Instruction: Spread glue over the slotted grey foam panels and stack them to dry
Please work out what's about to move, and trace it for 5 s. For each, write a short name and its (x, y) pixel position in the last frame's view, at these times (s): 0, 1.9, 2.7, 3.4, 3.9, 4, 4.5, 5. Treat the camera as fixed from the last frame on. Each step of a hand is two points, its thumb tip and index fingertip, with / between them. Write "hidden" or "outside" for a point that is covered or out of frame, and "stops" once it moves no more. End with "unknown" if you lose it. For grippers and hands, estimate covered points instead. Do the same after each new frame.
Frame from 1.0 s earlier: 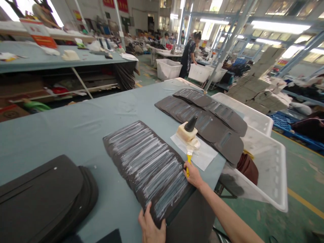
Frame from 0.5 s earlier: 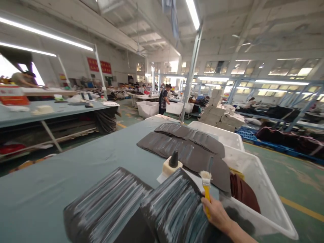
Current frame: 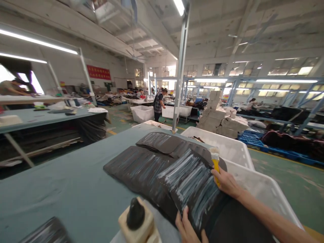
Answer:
yellow-handled glue brush: (216, 164) (119, 177) (72, 222) (55, 239) (69, 218) (114, 188) (210, 152) (184, 144)
batch of glue-streaked grey foam panels: (205, 196) (189, 149) stops
batch of glue-streaked grey foam panels: (46, 235) (46, 235) outside outside outside outside (210, 183) (189, 155)
left hand: (198, 228)/(186, 206) outside outside outside unknown
right hand: (216, 175)/(212, 173) (94, 213)/(103, 209) outside/(55, 239) outside outside (110, 227)/(100, 217) (213, 165)/(208, 163) (185, 152)/(183, 152)

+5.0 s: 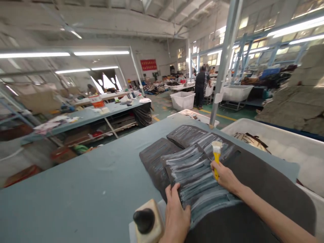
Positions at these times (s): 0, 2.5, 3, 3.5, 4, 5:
yellow-handled glue brush: (217, 159) hidden outside outside outside outside
batch of glue-streaked grey foam panels: (215, 192) hidden (211, 183) stops

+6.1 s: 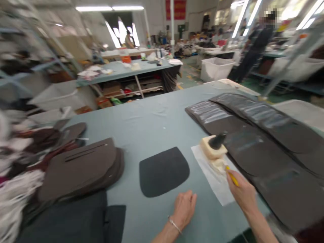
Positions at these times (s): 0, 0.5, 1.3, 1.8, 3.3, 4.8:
yellow-handled glue brush: (230, 175) (173, 167) (93, 156) (6, 185) (51, 198) (94, 156)
slotted grey foam panel: (80, 169) (57, 172) (66, 173) (72, 170) stops
left hand: (193, 195)/(192, 203) (82, 184)/(80, 175) (27, 191)/(14, 189) (53, 196)/(55, 187) (7, 194)/(28, 187) (73, 165)/(79, 161)

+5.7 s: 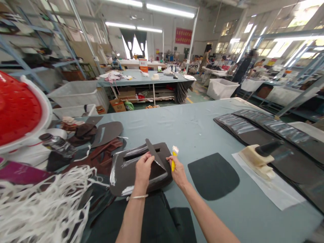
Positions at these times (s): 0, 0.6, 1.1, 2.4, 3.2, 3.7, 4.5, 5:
yellow-handled glue brush: (174, 158) (219, 159) (236, 159) (232, 157) (233, 155) (241, 157) (234, 157) (234, 156)
slotted grey foam panel: (156, 161) (193, 180) (214, 175) (212, 173) (214, 172) stops
left hand: (155, 155)/(156, 156) (186, 172)/(186, 167) (201, 177)/(197, 181) (195, 177)/(192, 173) (196, 177)/(194, 173) (185, 216)/(178, 211) (197, 176)/(193, 176) (197, 176)/(195, 172)
right hand: (172, 159)/(167, 158) (216, 158)/(216, 157) (232, 162)/(231, 161) (228, 161)/(228, 160) (227, 161)/(229, 158) (232, 161)/(234, 158) (229, 163)/(229, 158) (227, 163)/(229, 158)

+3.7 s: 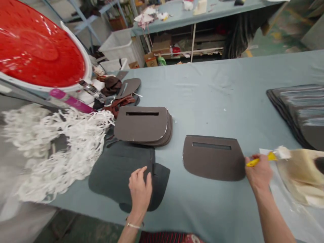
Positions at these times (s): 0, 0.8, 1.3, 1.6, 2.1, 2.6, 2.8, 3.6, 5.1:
yellow-handled glue brush: (267, 158) (256, 153) (256, 152) (256, 153) (255, 153) (255, 152) (259, 152) (208, 164) (252, 156)
slotted grey foam panel: (214, 158) (206, 157) (208, 157) (209, 158) (208, 157) (207, 156) (208, 157) (211, 141) (211, 141)
dark green fabric piece: (122, 172) (122, 172) (122, 172) (122, 172) (122, 172) (122, 172) (122, 172) (178, 186) (213, 176)
left hand: (149, 174)/(146, 168) (187, 152)/(184, 150) (187, 151)/(186, 147) (188, 152)/(189, 146) (187, 151)/(188, 147) (188, 150)/(190, 148) (180, 157)/(180, 151) (182, 181)/(178, 167) (189, 166)/(191, 154)
right hand: (246, 157)/(253, 155) (241, 156)/(245, 152) (239, 155)/(245, 151) (239, 155)/(245, 151) (243, 156)/(245, 152) (246, 157)/(245, 152) (245, 155)/(248, 152) (197, 170)/(201, 170) (237, 157)/(240, 151)

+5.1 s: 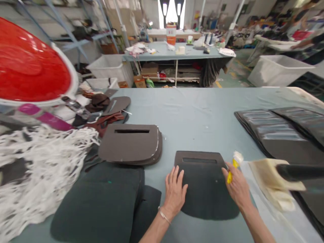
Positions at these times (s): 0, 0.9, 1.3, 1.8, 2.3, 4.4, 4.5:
yellow-handled glue brush: (233, 167) (105, 119) (156, 126) (98, 163) (129, 151) hidden (182, 151)
slotted grey foam panel: (129, 142) (129, 142) (129, 142) (129, 142) (129, 142) (158, 158) (157, 167)
left hand: (182, 184)/(183, 171) (116, 161)/(117, 153) (117, 160)/(118, 152) (89, 151)/(99, 145) (102, 155)/(107, 147) (119, 168)/(138, 155) (127, 168)/(144, 156)
right hand: (222, 170)/(224, 163) (100, 119)/(104, 120) (153, 125)/(155, 127) (95, 163)/(97, 162) (123, 149)/(127, 148) (160, 146)/(159, 145) (178, 151)/(176, 149)

